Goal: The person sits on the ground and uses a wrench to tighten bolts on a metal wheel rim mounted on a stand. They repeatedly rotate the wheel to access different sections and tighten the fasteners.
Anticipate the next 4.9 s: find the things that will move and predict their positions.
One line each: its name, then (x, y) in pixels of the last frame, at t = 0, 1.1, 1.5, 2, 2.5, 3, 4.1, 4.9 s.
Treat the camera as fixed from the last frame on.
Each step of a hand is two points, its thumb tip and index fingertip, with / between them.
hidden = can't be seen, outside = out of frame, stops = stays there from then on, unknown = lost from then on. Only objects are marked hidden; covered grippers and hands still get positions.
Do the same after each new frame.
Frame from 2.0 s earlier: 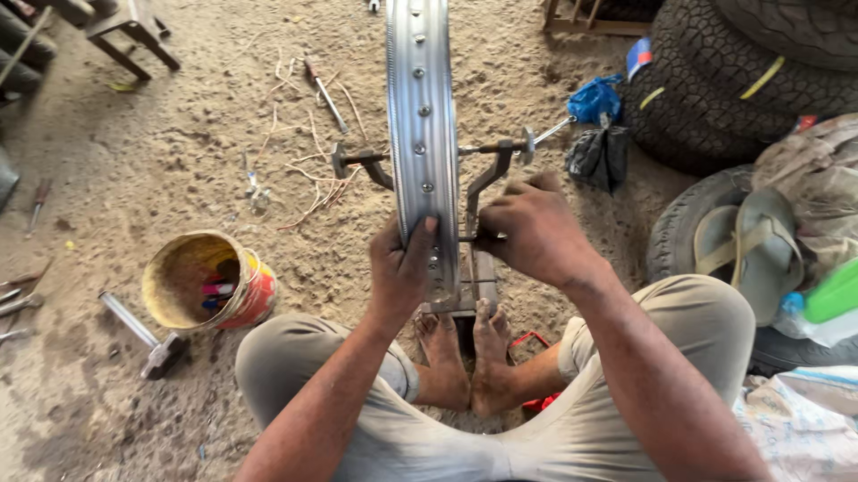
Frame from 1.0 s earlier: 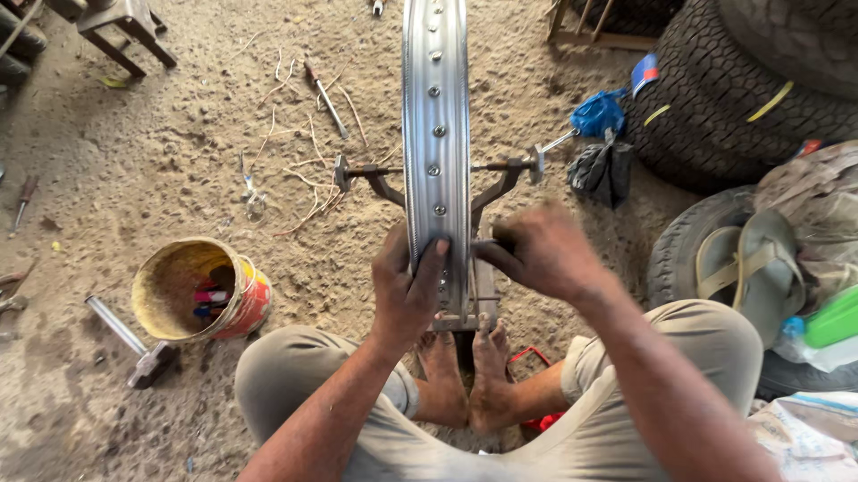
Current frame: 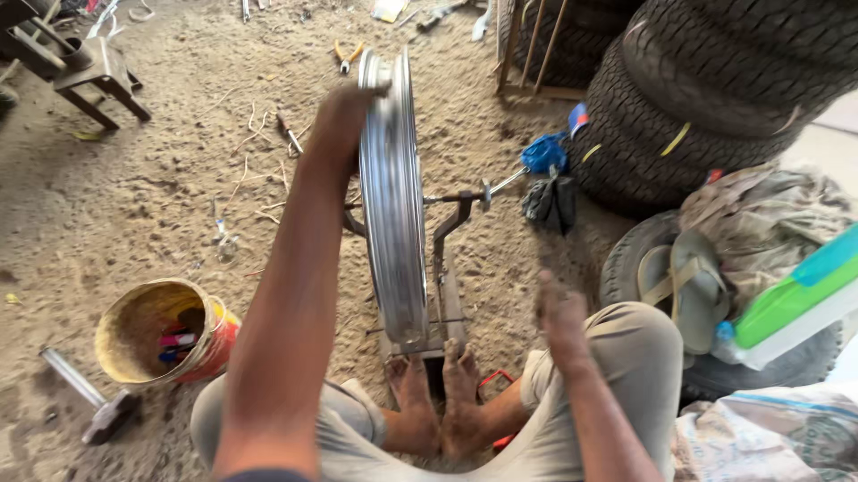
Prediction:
silver spoked wheel rim: (393, 198) (394, 238) (394, 238) (394, 238) (400, 242) (407, 239) (402, 233) (375, 242)
small metal spoke wrench: (547, 281) (487, 265) (470, 286) (457, 301) (459, 303) hidden hidden hidden
left hand: (379, 94)/(386, 102) (375, 279)/(372, 261) (374, 294)/(380, 275) (378, 294)/(382, 275) (407, 309)/(405, 286) (406, 319)/(402, 306) (399, 320)/(399, 311) (386, 285)/(374, 268)
right hand: (545, 274)/(543, 313) (484, 277)/(480, 278) (466, 295)/(471, 290) (447, 312)/(459, 314) (449, 314)/(459, 314) (449, 312)/(452, 305) stops

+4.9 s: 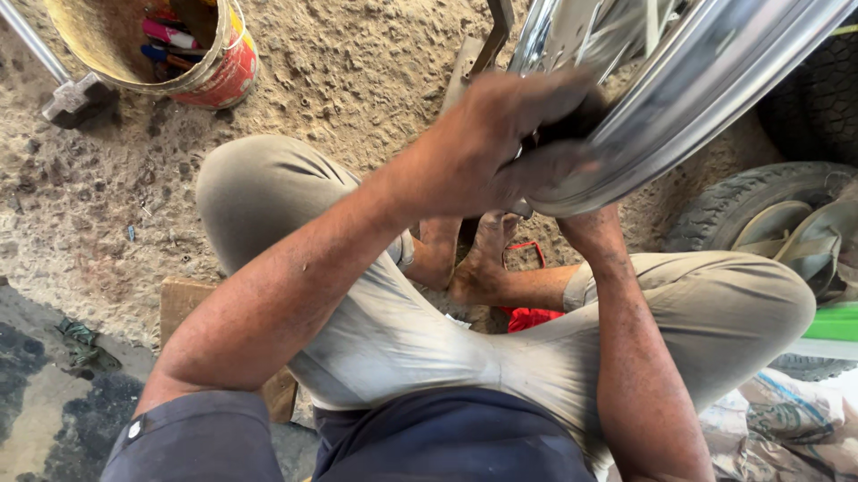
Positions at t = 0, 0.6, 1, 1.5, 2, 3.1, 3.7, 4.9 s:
silver spoked wheel rim: (664, 94) (651, 92) (656, 100) (617, 78) (608, 59) outside (704, 8) outside
small metal spoke wrench: hidden hidden hidden (561, 168) (579, 186) (601, 191) (637, 180) (633, 156)
left hand: (596, 168)/(588, 125) (535, 217)/(522, 192) (561, 181)/(539, 153) (530, 169)/(519, 133) (532, 142)/(508, 64) (591, 155)/(575, 168) (594, 145)/(577, 162) (613, 146)/(616, 114)
right hand: (541, 189)/(546, 182) (542, 192)/(544, 186) (533, 191)/(543, 182) (556, 193)/(552, 171) (580, 197)/(582, 181) (604, 201)/(617, 198) (637, 194)/(658, 176) (617, 160)/(635, 181)

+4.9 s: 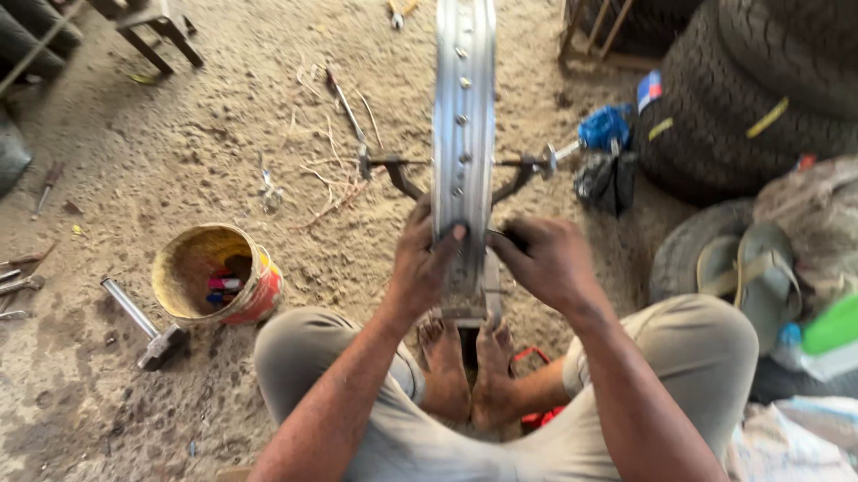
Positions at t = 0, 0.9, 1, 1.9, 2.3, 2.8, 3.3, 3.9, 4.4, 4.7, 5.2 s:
silver spoked wheel rim: (464, 150) (457, 147) (450, 150) (451, 137) (465, 156) (490, 158) stops
small metal spoke wrench: (496, 232) (504, 237) (502, 175) (515, 231) (535, 242) (580, 300) (539, 275) (542, 251) hidden hidden hidden
left hand: (461, 229)/(466, 214) (456, 224)/(467, 213) (455, 224)/(469, 210) (455, 230)/(461, 210) (467, 204)/(450, 166) (483, 73)/(490, 72) (404, 265)/(399, 234) (425, 237)/(422, 217) (419, 234)/(416, 221) (407, 242)/(397, 227) (413, 231)/(410, 227)
right hand: (485, 237)/(509, 246) (496, 232)/(507, 254) (504, 170)/(515, 201) (521, 205)/(515, 228) (554, 262)/(561, 282) (595, 322)/(596, 357) (550, 289)/(536, 306) (531, 255)/(531, 252) (515, 276)/(519, 260) (524, 290)/(527, 274) (527, 293)/(530, 281)

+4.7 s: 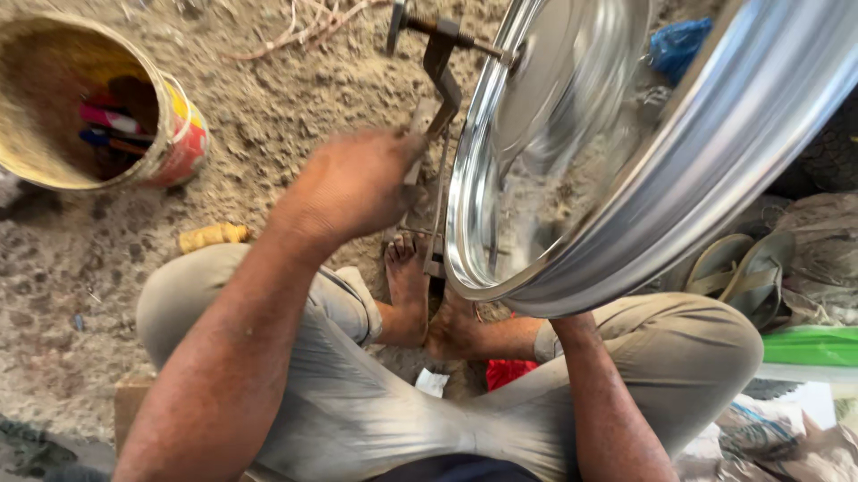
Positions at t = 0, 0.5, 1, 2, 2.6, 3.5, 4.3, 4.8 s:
silver spoked wheel rim: (623, 150) (623, 150) (600, 193) (602, 181) (607, 193) (607, 200) (595, 196) (577, 223)
left hand: (421, 197)/(409, 163) (441, 193)/(435, 181) (510, 321)/(509, 273) (458, 272)/(468, 269) (545, 284)/(550, 214) (548, 295)/(554, 230) (494, 298)/(488, 276) (520, 283)/(522, 257)
right hand: (528, 267)/(537, 245) (530, 269)/(537, 254) (523, 267)/(528, 257) (521, 248)/(528, 230) (517, 243)/(543, 215) (520, 240)/(536, 219) (520, 250)/(528, 234) (528, 239)/(533, 227)

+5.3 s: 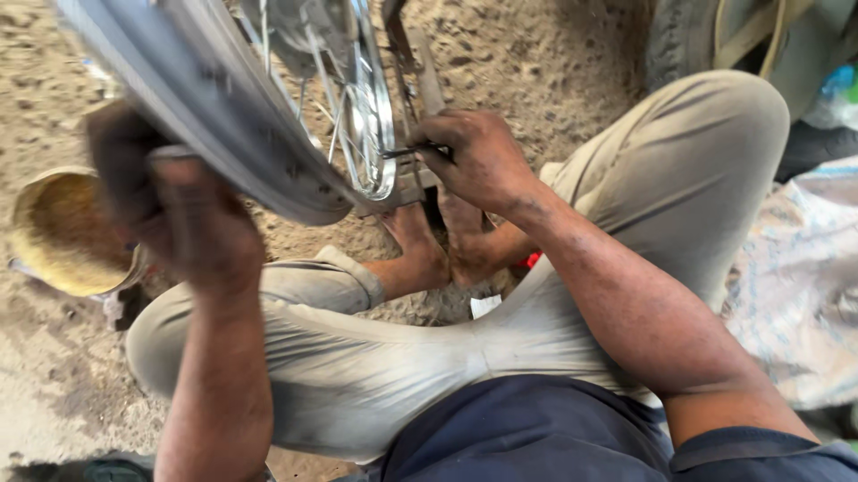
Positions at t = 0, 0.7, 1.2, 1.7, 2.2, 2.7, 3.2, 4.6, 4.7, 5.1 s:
silver spoked wheel rim: (248, 100) (168, 4) outside (102, 3) outside (95, 44) outside (62, 17) (34, 14) outside
small metal spoke wrench: (402, 153) (299, 86) (348, 165) (354, 159) (342, 120) (326, 93) (315, 75) (319, 50) (368, 73) (483, 127)
left hand: (186, 171)/(172, 129) (265, 128)/(272, 105) (236, 136)/(244, 129) (248, 144)/(257, 140) (236, 114)/(247, 118) (216, 114)/(213, 94) (248, 131)/(288, 109) (218, 154)/(254, 134) (207, 156)/(240, 127) outside
right hand: (423, 154)/(415, 142) (296, 100)/(280, 84) (323, 173)/(320, 159) (341, 169)/(317, 148) (338, 143)/(342, 129) (332, 91)/(343, 97) (311, 89)/(318, 77) (282, 38)/(327, 75) (328, 164)/(370, 182) (504, 140)/(522, 183)

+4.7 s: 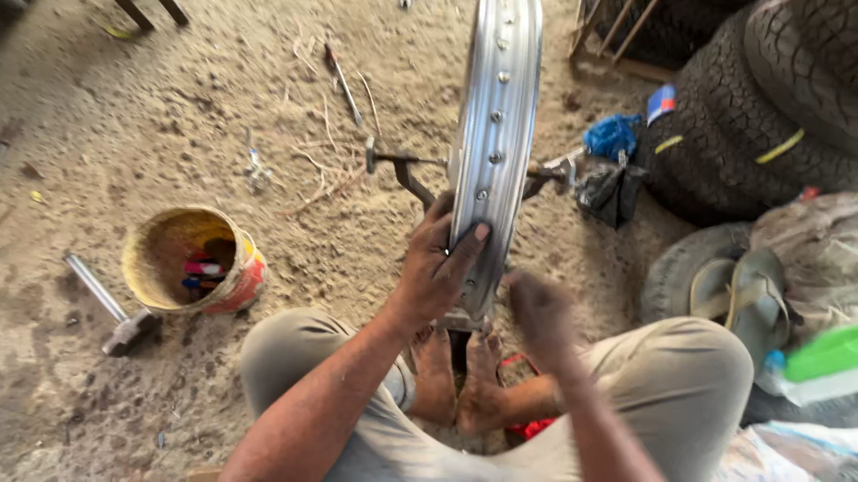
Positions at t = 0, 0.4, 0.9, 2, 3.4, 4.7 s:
silver spoked wheel rim: (493, 154) (517, 156) (524, 169) stops
small metal spoke wrench: (539, 224) (564, 283) (578, 285) (552, 308) hidden (504, 291)
left hand: (485, 228)/(492, 222) (514, 138)/(498, 115) (453, 230)/(477, 200) (426, 231)/(424, 211) (433, 260)/(429, 238) (423, 254)/(423, 242)
right hand: (513, 260)/(519, 282) (579, 296)/(582, 331) (589, 299)/(585, 334) (554, 305)/(546, 304) (550, 303)/(543, 304) (500, 295)/(509, 301)

